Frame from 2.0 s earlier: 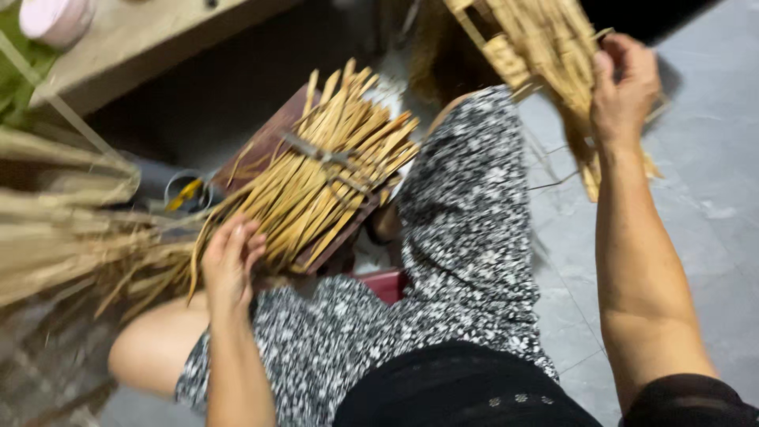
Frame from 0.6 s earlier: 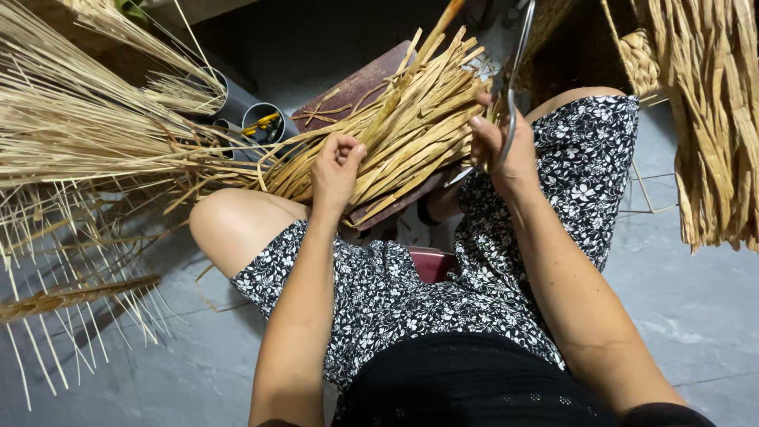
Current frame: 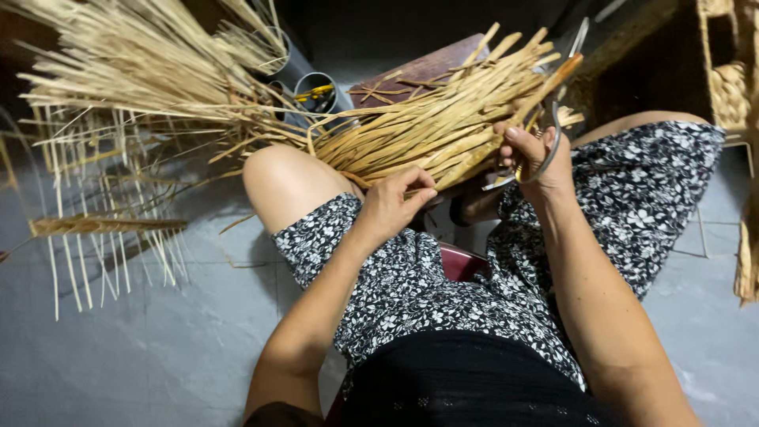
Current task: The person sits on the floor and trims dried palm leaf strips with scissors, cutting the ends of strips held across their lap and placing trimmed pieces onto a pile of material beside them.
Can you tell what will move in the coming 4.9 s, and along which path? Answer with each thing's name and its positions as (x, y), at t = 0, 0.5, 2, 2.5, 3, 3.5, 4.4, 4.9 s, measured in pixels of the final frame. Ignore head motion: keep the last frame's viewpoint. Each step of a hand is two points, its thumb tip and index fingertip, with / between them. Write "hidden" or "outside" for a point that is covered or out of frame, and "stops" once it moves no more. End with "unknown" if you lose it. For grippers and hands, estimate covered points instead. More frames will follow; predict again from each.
metal scissors: (553, 104) (647, 82) (545, 148) (542, 156) (507, 165) (505, 166) (592, 144) (582, 142)
small bunch of dried leaf strips: (492, 140) (556, 126) (478, 139) (474, 125) (481, 157) (489, 161) (437, 160) (426, 157)
left hand: (430, 190)/(426, 180) (302, 246)/(284, 230) (479, 128)/(481, 114) (484, 130)/(489, 116) (483, 142)/(485, 131) (492, 146)/(493, 138) (468, 133)/(463, 127) (454, 134)/(449, 132)
right hand: (512, 129)/(510, 120) (597, 104)/(608, 81) (513, 169)/(531, 129) (504, 183)/(537, 137) (473, 201)/(509, 145) (470, 200)/(502, 156) (575, 154)/(564, 143) (559, 153)/(550, 141)

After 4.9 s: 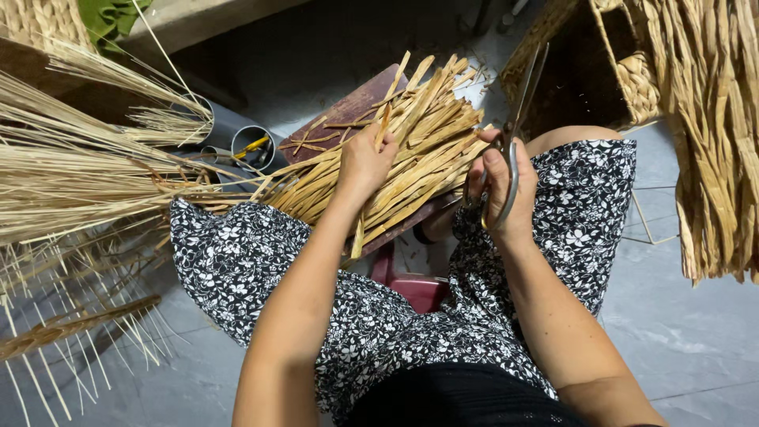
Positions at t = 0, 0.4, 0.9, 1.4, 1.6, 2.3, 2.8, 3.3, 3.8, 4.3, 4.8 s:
metal scissors: (510, 133) (472, 156) (465, 162) (490, 150) (490, 143) (517, 131) (515, 133) (463, 159) (449, 160) (456, 157) (490, 144)
small bunch of dried leaf strips: (371, 172) (358, 167) (372, 171) (360, 155) (373, 158) (370, 169) (396, 174) (393, 167) (396, 165) (407, 163) (367, 128)
left hand: (393, 143)/(388, 142) (390, 155)/(388, 150) (414, 166)/(407, 150) (395, 127)/(389, 126) (398, 139)/(388, 133) (390, 168)/(391, 161) (426, 176)/(427, 163) (425, 154)/(424, 144) (425, 154)/(426, 150) (434, 155)/(436, 154) (387, 110)/(385, 122)
right hand: (490, 150)/(482, 136) (452, 175)/(459, 145) (446, 186)/(452, 160) (468, 171)/(467, 157) (474, 161)/(467, 149) (475, 152)/(492, 126) (466, 160)/(487, 126) (437, 182)/(457, 141) (424, 193)/(448, 148) (434, 183)/(447, 155) (468, 161)/(468, 148)

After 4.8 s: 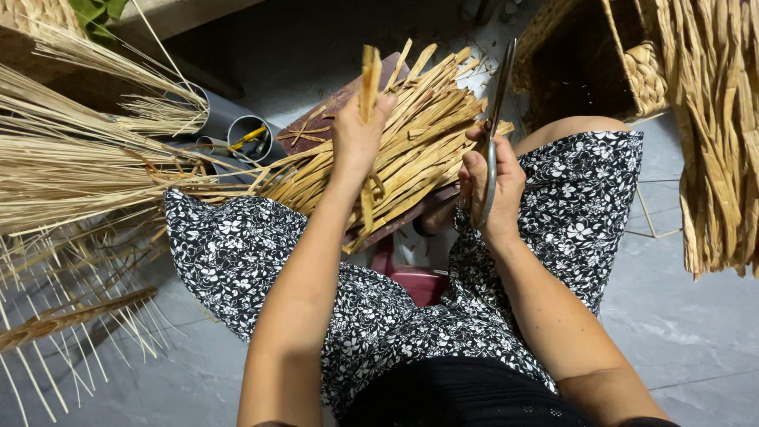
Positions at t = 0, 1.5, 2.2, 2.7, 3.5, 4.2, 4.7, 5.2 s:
metal scissors: (492, 133) (458, 142) (465, 146) (495, 129) (505, 122) (516, 121) (468, 147) (450, 148)
small bunch of dried leaf strips: (368, 116) (399, 143) (407, 147) (365, 113) (377, 135) (419, 159) (402, 140) (397, 140)
left hand: (388, 98)/(386, 110) (423, 141)/(422, 136) (431, 143)/(427, 146) (385, 104)/(378, 102) (400, 136)/(399, 140) (446, 171)/(444, 155) (423, 145)/(426, 143) (419, 144)/(421, 138)
right hand: (470, 150)/(470, 137) (431, 170)/(455, 135) (440, 161)/(452, 144) (474, 143)/(472, 135) (471, 141)/(485, 120) (469, 148)/(490, 115) (442, 165)/(459, 130) (426, 176)/(443, 138)

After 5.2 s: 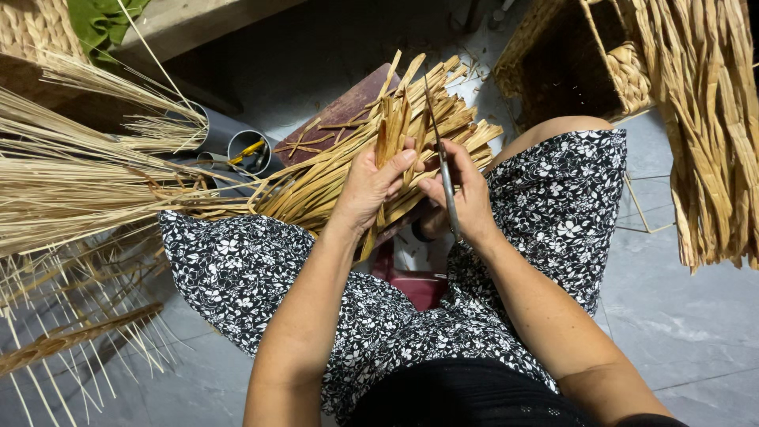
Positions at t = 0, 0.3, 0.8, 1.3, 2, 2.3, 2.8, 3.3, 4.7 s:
metal scissors: (441, 154) (439, 157) (442, 161) (453, 156) (489, 143) (485, 142) (476, 138) (454, 150) (446, 151)
small bunch of dried leaf strips: (389, 148) (389, 148) (402, 153) (406, 150) (379, 136) (380, 137) (375, 136) (377, 141) (395, 142)
left hand: (410, 151)/(412, 145) (413, 151)/(413, 144) (426, 154)/(425, 153) (425, 151)/(426, 149) (394, 132)/(388, 130) (393, 138)/(383, 133) (401, 139)/(396, 129) (404, 149)/(402, 141) (416, 147)/(417, 143)
right hand: (419, 182)/(434, 144) (416, 183)/(431, 147) (416, 185)/(433, 152) (429, 175)/(441, 158) (470, 154)/(465, 147) (467, 152)/(461, 147) (457, 150)/(456, 142) (431, 170)/(440, 147) (423, 176)/(438, 150)

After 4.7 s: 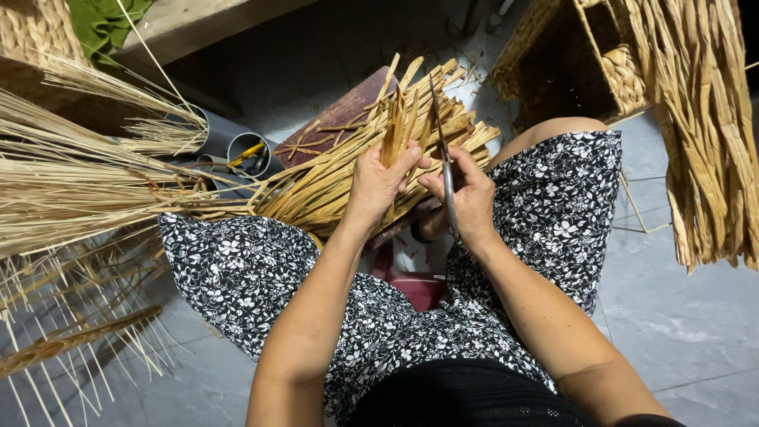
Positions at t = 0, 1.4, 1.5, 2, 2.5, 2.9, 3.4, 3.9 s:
metal scissors: (445, 154) (481, 142) (480, 141) (480, 141) (505, 126) (487, 130) (437, 150) (431, 156)
small bunch of dried leaf strips: (394, 145) (388, 141) (381, 138) (365, 131) (389, 162) (416, 155) (380, 144) (387, 143)
left hand: (415, 150)/(416, 146) (406, 145)/(396, 140) (395, 144)/(390, 139) (382, 138)/(379, 135) (409, 176)/(409, 168) (436, 172)/(434, 160) (405, 144)/(402, 142) (410, 145)/(408, 146)
right hand: (421, 179)/(436, 152) (461, 152)/(460, 146) (461, 151)/(460, 145) (459, 151)/(459, 144) (460, 150)/(481, 119) (446, 157)/(467, 128) (412, 181)/(436, 142) (407, 182)/(429, 147)

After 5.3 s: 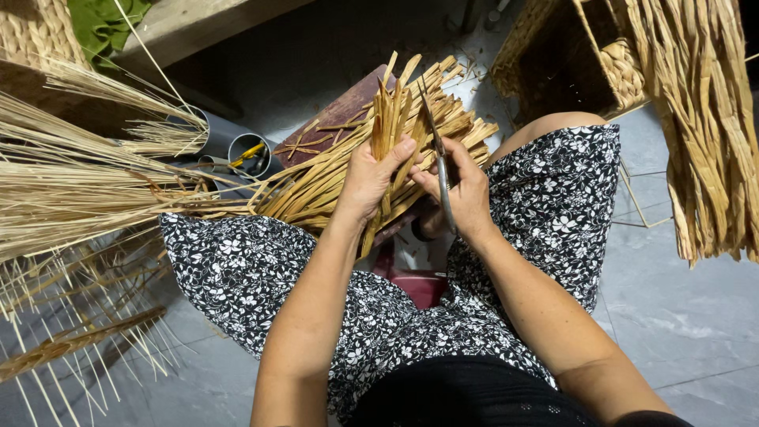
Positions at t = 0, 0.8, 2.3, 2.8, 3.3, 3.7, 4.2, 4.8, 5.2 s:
metal scissors: (439, 148) (499, 135) (449, 145) (444, 147) (443, 149) (453, 149) (511, 133) (513, 134) (455, 147)
small bunch of dried leaf strips: (385, 140) (367, 128) (378, 136) (391, 139) (400, 144) (404, 144) (379, 129) (419, 140) (380, 135)
left hand: (409, 143)/(410, 140) (395, 126)/(391, 127) (399, 143)/(389, 136) (411, 144)/(404, 140) (419, 149)/(409, 142) (421, 150)/(414, 145) (406, 136)/(392, 136) (423, 153)/(413, 145) (399, 142)/(396, 141)
right hand: (415, 176)/(433, 142) (476, 144)/(474, 135) (427, 167)/(443, 138) (418, 170)/(440, 137) (421, 171)/(436, 144) (429, 165)/(439, 151) (495, 136)/(490, 129) (495, 138)/(490, 131) (431, 162)/(448, 135)

